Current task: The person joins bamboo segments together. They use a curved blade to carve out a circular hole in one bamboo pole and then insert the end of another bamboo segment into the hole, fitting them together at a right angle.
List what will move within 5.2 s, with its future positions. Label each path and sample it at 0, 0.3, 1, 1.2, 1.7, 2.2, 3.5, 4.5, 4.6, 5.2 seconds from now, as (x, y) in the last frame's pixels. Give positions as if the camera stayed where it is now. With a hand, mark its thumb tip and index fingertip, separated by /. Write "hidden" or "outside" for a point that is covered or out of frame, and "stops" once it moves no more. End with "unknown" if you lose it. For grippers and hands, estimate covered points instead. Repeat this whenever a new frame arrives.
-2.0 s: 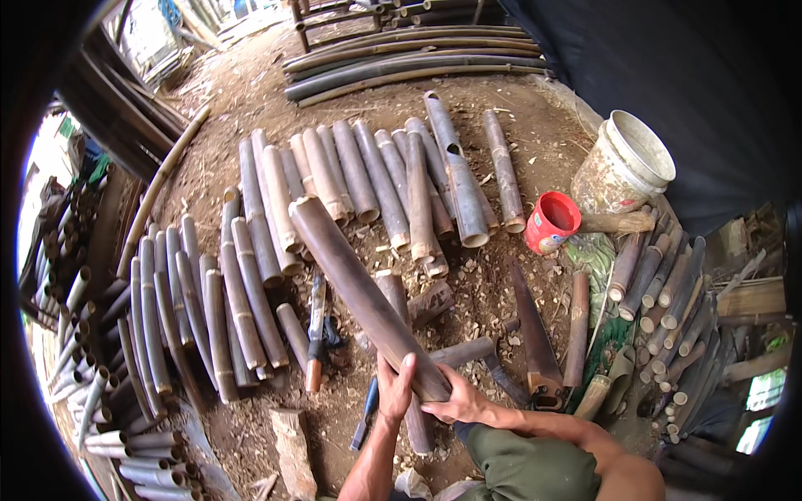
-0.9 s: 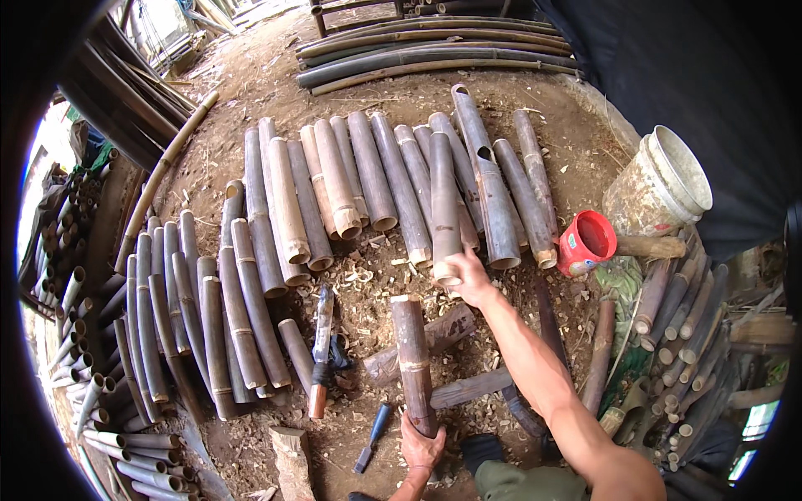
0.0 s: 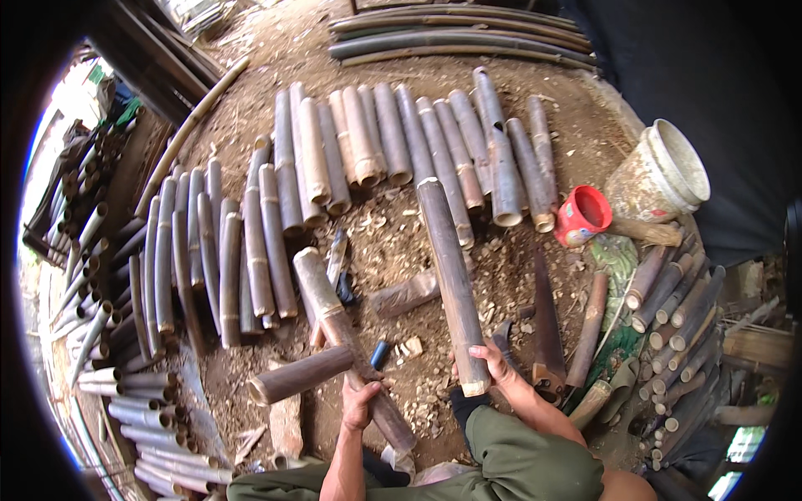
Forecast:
T-shaped joined bamboo piece: (351, 351) (372, 358) (391, 350) (398, 353) (407, 355) (408, 355) (406, 358) (359, 357) (315, 361) (288, 394)
dark brown bamboo segment: (454, 286) (424, 317) (432, 343) (433, 345) stops
curved carving blade: (504, 341) (504, 341) (504, 341) (504, 341) (504, 341) (503, 349) (464, 357) (494, 342) stops
machete with orange handle: (333, 273) (333, 273) (333, 273) (333, 273) (333, 273) (333, 273) (333, 273) (333, 273) (333, 273) (391, 265)
left hand: (377, 384)/(369, 368) (400, 393)/(387, 375) (417, 390)/(392, 373) (433, 397)/(402, 377) (441, 403)/(403, 379) (443, 401)/(402, 378) (440, 401)/(402, 377) (385, 417)/(386, 379) (347, 420)/(340, 390) (303, 419)/(302, 404)
right hand: (473, 348)/(458, 341) (449, 375)/(434, 360) (432, 373)/(444, 344) (436, 373)/(438, 345) (475, 364)/(488, 343) (505, 380)/(516, 359) (465, 368)/(463, 360) (450, 320)/(452, 298) (380, 327)/(378, 301) (412, 322)/(417, 281)

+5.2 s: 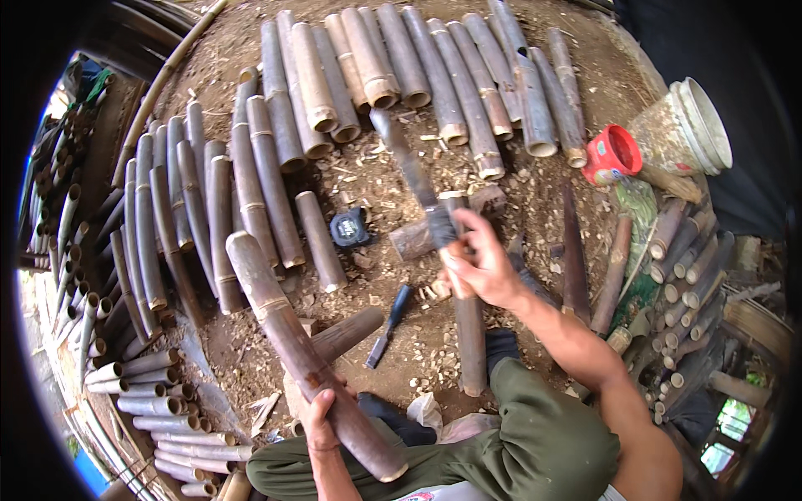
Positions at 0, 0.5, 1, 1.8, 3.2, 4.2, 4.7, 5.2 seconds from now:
T-shaped joined bamboo piece: (305, 361) (393, 340) (396, 339) (394, 342) (299, 196) stops
dark brown bamboo segment: (467, 304) (467, 304) (467, 304) (467, 304) (459, 292) (470, 268) (461, 273) (461, 273)
machete with orange handle: (424, 194) (606, 250) (596, 259) (531, 326) (629, 254) (502, 261) (400, 258) (408, 293)
thick wooden club mallet: (610, 351) (610, 351) (610, 351) (610, 351) (610, 351) (610, 351) (585, 372) (641, 300)
left hand: (328, 392)/(322, 369) (441, 413)/(415, 378) (445, 412)/(418, 379) (440, 401)/(416, 373) (477, 308)/(441, 292) (506, 305)/(491, 297) (375, 294)/(361, 277) (398, 306)/(360, 306)
right hand: (450, 263)/(454, 213) (602, 304)/(594, 280) (597, 310)/(589, 291) (555, 329)/(551, 318) (628, 287)/(636, 267) (503, 343)/(532, 303) (568, 380)/(581, 386) (623, 352)/(624, 322)

